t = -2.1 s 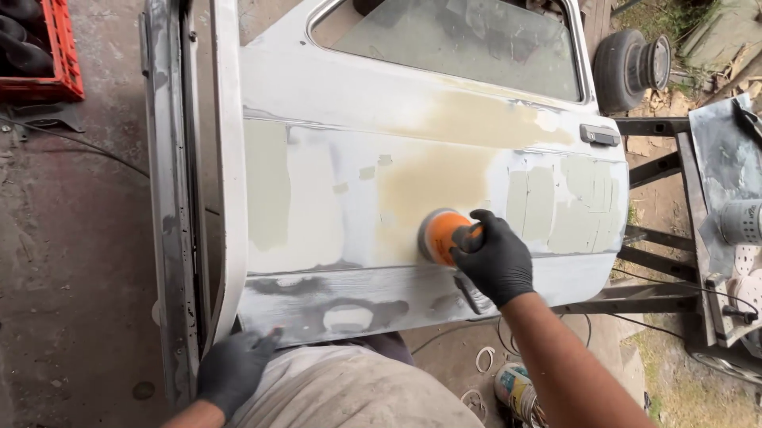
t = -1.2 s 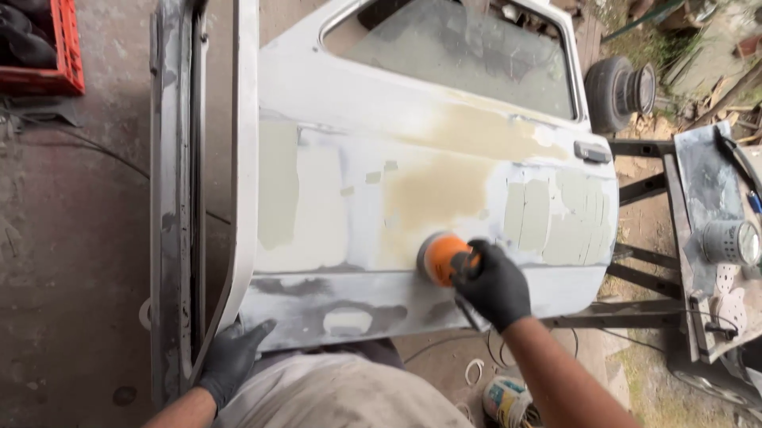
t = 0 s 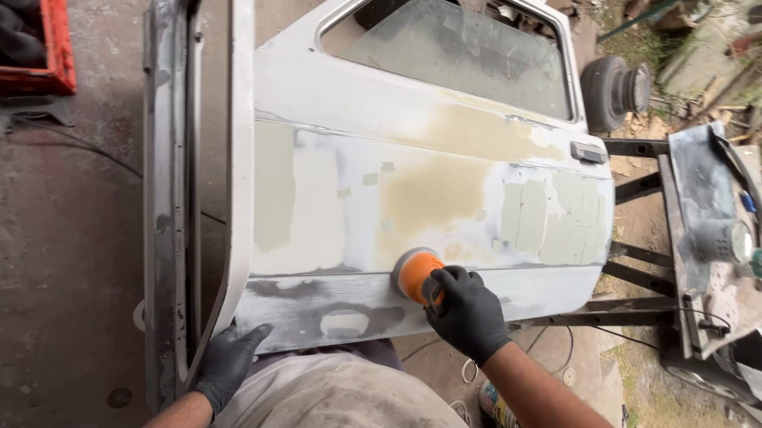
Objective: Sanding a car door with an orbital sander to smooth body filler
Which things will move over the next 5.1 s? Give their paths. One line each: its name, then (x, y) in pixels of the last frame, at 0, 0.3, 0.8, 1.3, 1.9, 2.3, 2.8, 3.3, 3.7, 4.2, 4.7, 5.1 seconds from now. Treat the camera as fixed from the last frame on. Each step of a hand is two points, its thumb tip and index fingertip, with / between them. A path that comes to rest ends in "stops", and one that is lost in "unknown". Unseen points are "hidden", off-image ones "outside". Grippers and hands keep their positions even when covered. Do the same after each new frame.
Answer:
orange and black orbital sander: (425, 279) (456, 247) (457, 271) (450, 258) (443, 248) (442, 249) (449, 262) (446, 261) (447, 243) (430, 261) (440, 266) (439, 258)
left hand: (269, 324)/(262, 339) (270, 322)/(252, 345) (270, 322)/(243, 348) (269, 322)/(260, 338) (269, 325)/(264, 330) (269, 324)/(265, 326) (270, 321)/(253, 344) (266, 325)/(260, 339) (267, 325)/(268, 328) (269, 324)/(264, 327) stops
right hand: (431, 308)/(435, 275) (459, 256)/(471, 229) (463, 290)/(473, 258) (452, 268)/(465, 236) (444, 260)/(452, 227) (444, 253)/(454, 227) (455, 275)/(461, 247) (448, 267)/(456, 242) (450, 243)/(456, 219) (439, 277)/(437, 251) (446, 291)/(451, 252) (441, 272)/(448, 238)

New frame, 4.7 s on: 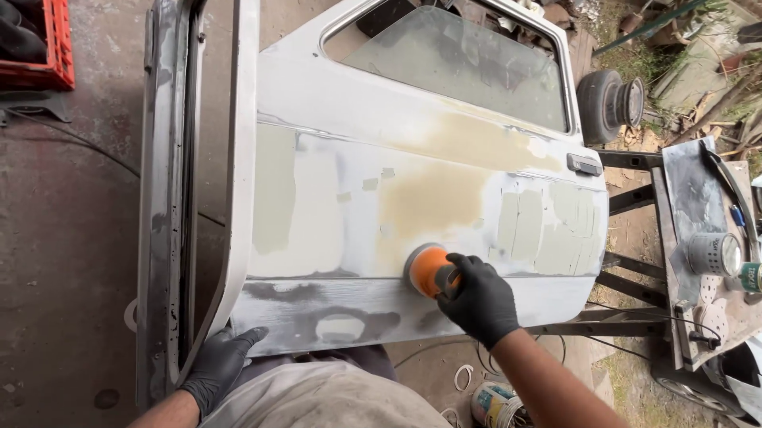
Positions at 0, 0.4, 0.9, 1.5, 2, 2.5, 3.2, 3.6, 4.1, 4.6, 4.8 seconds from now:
orange and black orbital sander: (437, 272) (436, 264) (453, 246) (452, 245) (430, 261) (441, 259) (416, 284) (437, 268) (439, 268) (427, 266) (435, 259)
right hand: (443, 297)/(448, 259) (438, 279)/(446, 245) (457, 259)/(471, 215) (453, 256)/(474, 213) (436, 283)/(441, 239) (442, 269)/(457, 230) (421, 313)/(427, 267) (436, 284)/(452, 238) (436, 284)/(459, 239) (428, 279)/(441, 237) (440, 265)/(447, 231)

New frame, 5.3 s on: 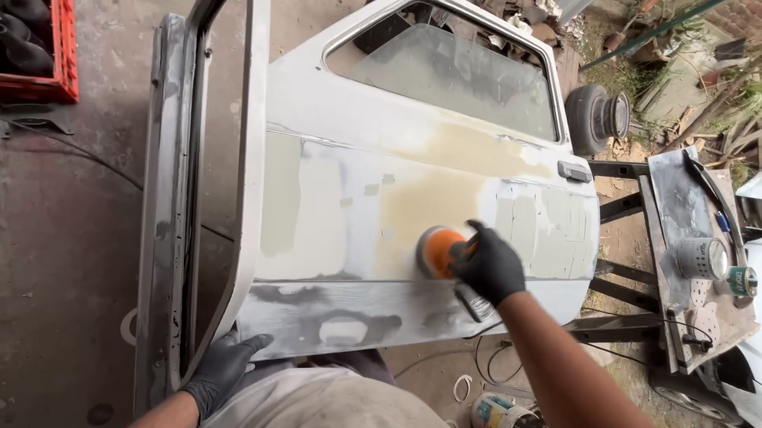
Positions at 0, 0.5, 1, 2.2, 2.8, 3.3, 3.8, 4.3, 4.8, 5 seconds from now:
orange and black orbital sander: (450, 253) (456, 252) (430, 278) (435, 247) (403, 226) (397, 245) (410, 247) (425, 243) (413, 241) (414, 229)
left hand: (271, 336)/(265, 327) (272, 334)/(264, 332) (270, 334)/(265, 341) (266, 335)/(262, 338) (266, 338)/(256, 338) (298, 348)/(265, 360) (422, 283)/(447, 229) (417, 266)/(434, 226) (404, 266)/(418, 213) (407, 254)/(422, 198)
right hand: (451, 257)/(466, 224) (457, 260)/(478, 216) (432, 302)/(444, 252) (438, 255)/(455, 211) (404, 236)/(422, 180) (398, 243)/(419, 200) (438, 255)/(428, 266) (425, 319)/(431, 278) (411, 317)/(411, 271) (418, 281)/(437, 237)

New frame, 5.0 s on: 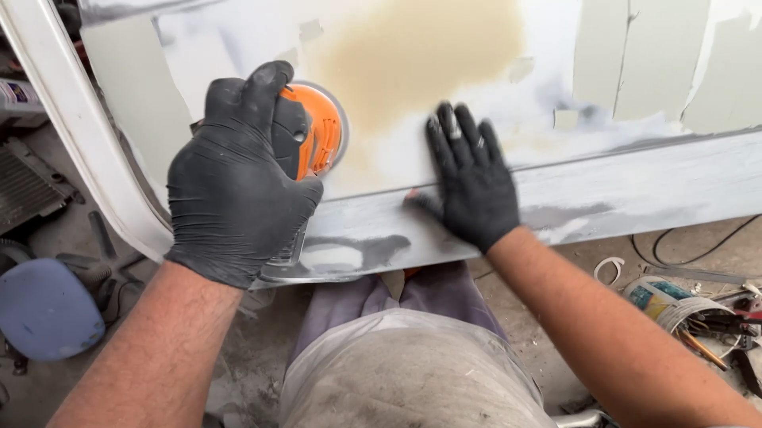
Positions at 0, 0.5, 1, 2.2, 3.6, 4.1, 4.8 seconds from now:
orange and black orbital sander: (298, 136) (292, 129) (352, 161) (353, 135) (319, 121) (321, 132) (332, 128)
left hand: (306, 180)/(288, 74) (302, 173)/(283, 69) (354, 186)/(362, 122) (264, 284)/(260, 301) (293, 269)/(272, 288) (282, 266)/(281, 279) (272, 272)/(267, 285)
right hand: (404, 196)/(431, 119) (472, 305)/(478, 272) (404, 246)/(415, 169) (362, 178)/(409, 127) (303, 106)/(358, 87) (300, 135)/(358, 77) (310, 129)/(374, 52)

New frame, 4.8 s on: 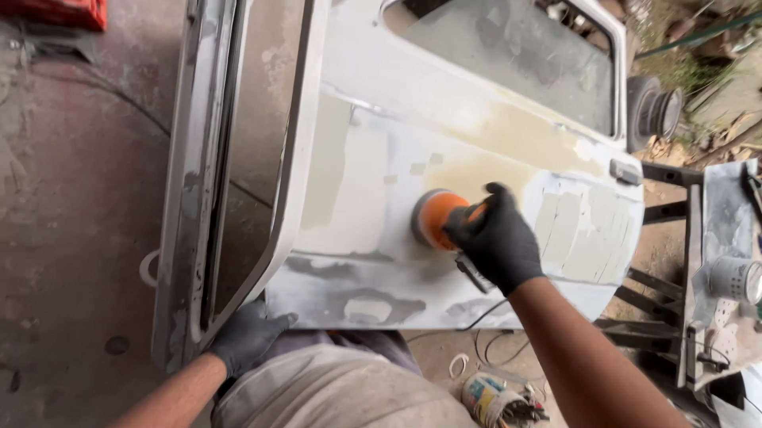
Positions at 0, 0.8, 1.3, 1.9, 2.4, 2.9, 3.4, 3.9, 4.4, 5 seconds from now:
orange and black orbital sander: (450, 221) (433, 232) (447, 231) (458, 223) (444, 244) (434, 230) (446, 217) (445, 212) (438, 231) (445, 245)
left hand: (295, 315)/(279, 328) (292, 318)/(290, 316) (292, 319)/(293, 313) (292, 318)/(290, 317) (290, 319)/(281, 328) (291, 319)/(289, 316) (291, 318)/(290, 316) (292, 320)/(280, 328) (293, 319)/(286, 319) (288, 320)/(279, 326)
right hand: (448, 219)/(489, 192) (433, 233)/(456, 209) (447, 235)/(470, 219) (467, 217)/(487, 208) (443, 260)/(462, 231) (437, 232)/(455, 211) (456, 209)/(470, 195) (452, 206)/(470, 189) (439, 231)/(454, 212) (446, 251)/(462, 231)

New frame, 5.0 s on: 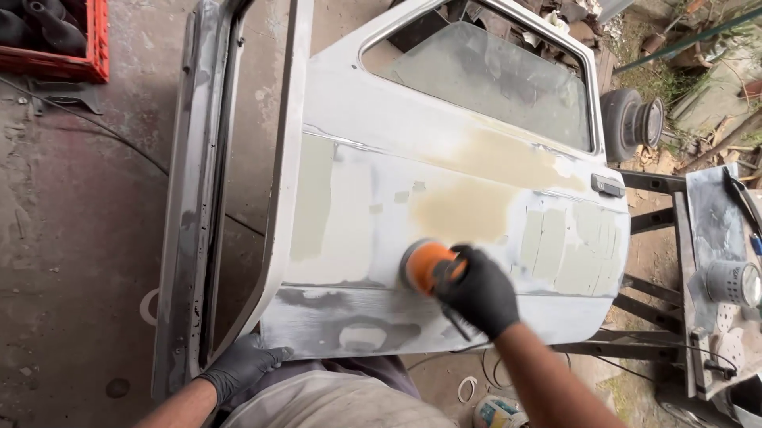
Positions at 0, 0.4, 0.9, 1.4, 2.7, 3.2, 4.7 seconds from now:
orange and black orbital sander: (436, 267) (429, 242) (434, 234) (403, 210) (378, 207) (374, 217) (385, 213)
left hand: (290, 351)/(281, 358) (289, 351)/(280, 362) (296, 350)/(294, 347) (296, 347)/(294, 345) (297, 348)/(295, 342) (298, 347)/(294, 346) (298, 351)/(293, 350)
right hand: (437, 273)/(451, 253) (428, 254)/(445, 221) (433, 237)/(456, 207) (401, 202)/(419, 174) (378, 200)/(389, 164) (379, 216)/(384, 178) (384, 215)/(393, 175)

